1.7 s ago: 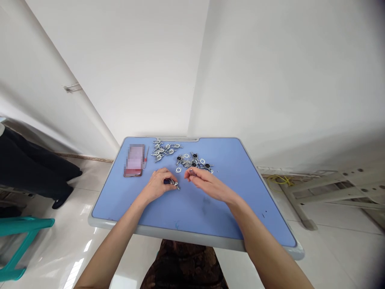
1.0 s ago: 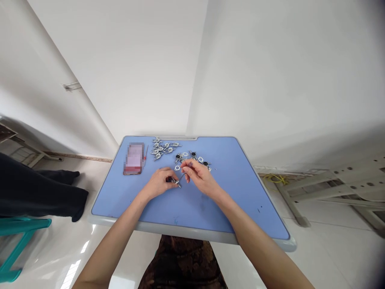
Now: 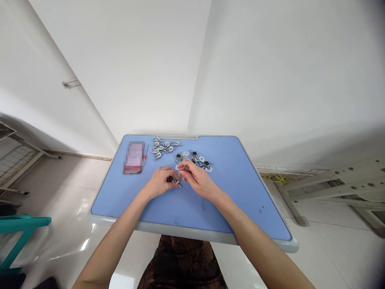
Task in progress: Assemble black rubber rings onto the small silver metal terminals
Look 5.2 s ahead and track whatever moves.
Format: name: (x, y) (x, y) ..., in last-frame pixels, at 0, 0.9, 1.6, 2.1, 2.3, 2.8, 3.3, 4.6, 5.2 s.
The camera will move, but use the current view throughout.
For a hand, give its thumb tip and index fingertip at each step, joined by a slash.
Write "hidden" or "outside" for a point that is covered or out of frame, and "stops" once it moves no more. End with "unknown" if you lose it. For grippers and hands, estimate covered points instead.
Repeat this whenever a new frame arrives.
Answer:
right hand: (183, 171)/(178, 168) (177, 173)/(170, 169) (181, 172)/(170, 168) (183, 171)/(173, 161) (178, 170)/(176, 170) (181, 170)/(170, 163) (183, 170)/(173, 160) (176, 170)/(181, 172) (177, 163)/(182, 164)

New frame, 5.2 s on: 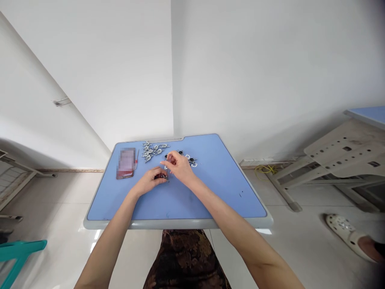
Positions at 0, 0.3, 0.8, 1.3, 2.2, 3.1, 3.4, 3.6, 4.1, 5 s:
right hand: (163, 162)/(168, 162) (162, 160)/(169, 160) (164, 165)/(170, 166) (163, 169)/(167, 170) (168, 168)/(163, 169) (161, 171)/(167, 174) (165, 162)/(175, 169) (167, 161)/(170, 164) (172, 162)/(167, 159) (169, 160)/(168, 159)

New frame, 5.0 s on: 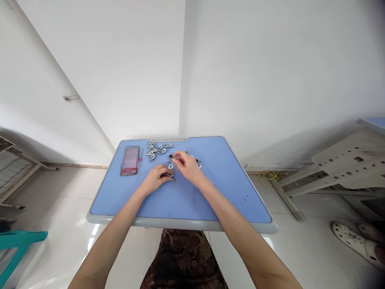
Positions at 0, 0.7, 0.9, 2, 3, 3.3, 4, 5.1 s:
small red-handled screwdriver: (178, 162) (178, 163) (179, 162) (174, 165) (174, 165) (174, 164) (172, 163) (170, 164)
right hand: (174, 159)/(173, 158) (172, 160)/(178, 163) (172, 160)/(179, 163) (171, 160)/(172, 164) (171, 157)/(174, 167) (173, 157)/(174, 167) (176, 160)/(170, 154) (171, 159)/(165, 153)

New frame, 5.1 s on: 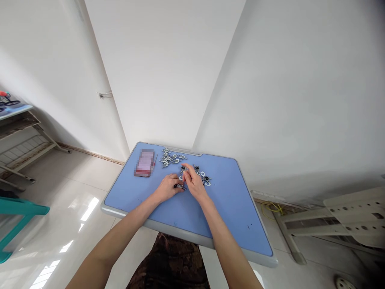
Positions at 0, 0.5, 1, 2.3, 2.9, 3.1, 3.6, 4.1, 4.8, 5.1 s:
small red-handled screwdriver: (183, 177) (184, 177) (183, 177) (195, 179) (193, 178) (192, 177) (190, 179) stops
right hand: (185, 172)/(180, 164) (185, 174)/(182, 170) (180, 174)/(180, 174) (197, 170)/(196, 169) (193, 172)/(194, 167) (190, 173)/(191, 169) (192, 172)/(195, 172) (190, 173)/(191, 171) (191, 175)/(187, 172) (188, 175)/(188, 176)

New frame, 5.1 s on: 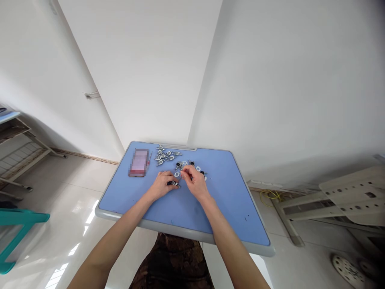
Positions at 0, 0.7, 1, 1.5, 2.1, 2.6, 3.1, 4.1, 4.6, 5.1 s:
right hand: (182, 171)/(182, 172) (181, 170)/(180, 170) (184, 170)/(183, 167) (177, 175)/(172, 171) (173, 174)/(165, 170) (183, 170)/(179, 164) (183, 172)/(179, 168) (180, 173)/(178, 169) (180, 171)/(173, 164) (178, 168)/(172, 164)

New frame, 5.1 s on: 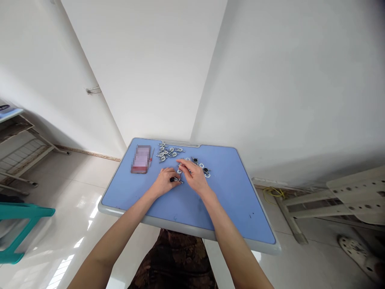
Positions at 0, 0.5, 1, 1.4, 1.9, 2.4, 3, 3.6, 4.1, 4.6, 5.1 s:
silver metal terminal with black ring: (176, 180) (176, 180) (177, 180) (177, 179) (174, 173) (173, 172) (174, 172) (177, 174) (178, 173) (176, 174) (173, 173)
small red-handled screwdriver: (181, 172) (181, 171) (182, 171) (182, 171) (193, 167) (190, 180) (187, 174) (187, 174) (188, 176) (186, 174) (191, 175)
left hand: (180, 182)/(180, 180) (180, 182)/(180, 180) (181, 182)/(180, 180) (181, 182)/(181, 179) (178, 178)/(179, 173) (178, 176)/(179, 172) (178, 175)/(178, 170) (178, 174)/(178, 173) (178, 174)/(179, 171) (177, 172)/(179, 170) (175, 169)/(178, 168)
right hand: (181, 166)/(175, 161) (178, 166)/(175, 165) (184, 167)/(176, 159) (179, 166)/(179, 164) (201, 157)/(200, 157) (182, 168)/(183, 174) (179, 173)/(181, 179) (181, 171)/(182, 177) (182, 171)/(180, 175) (181, 174)/(181, 174) (190, 165)/(188, 166)

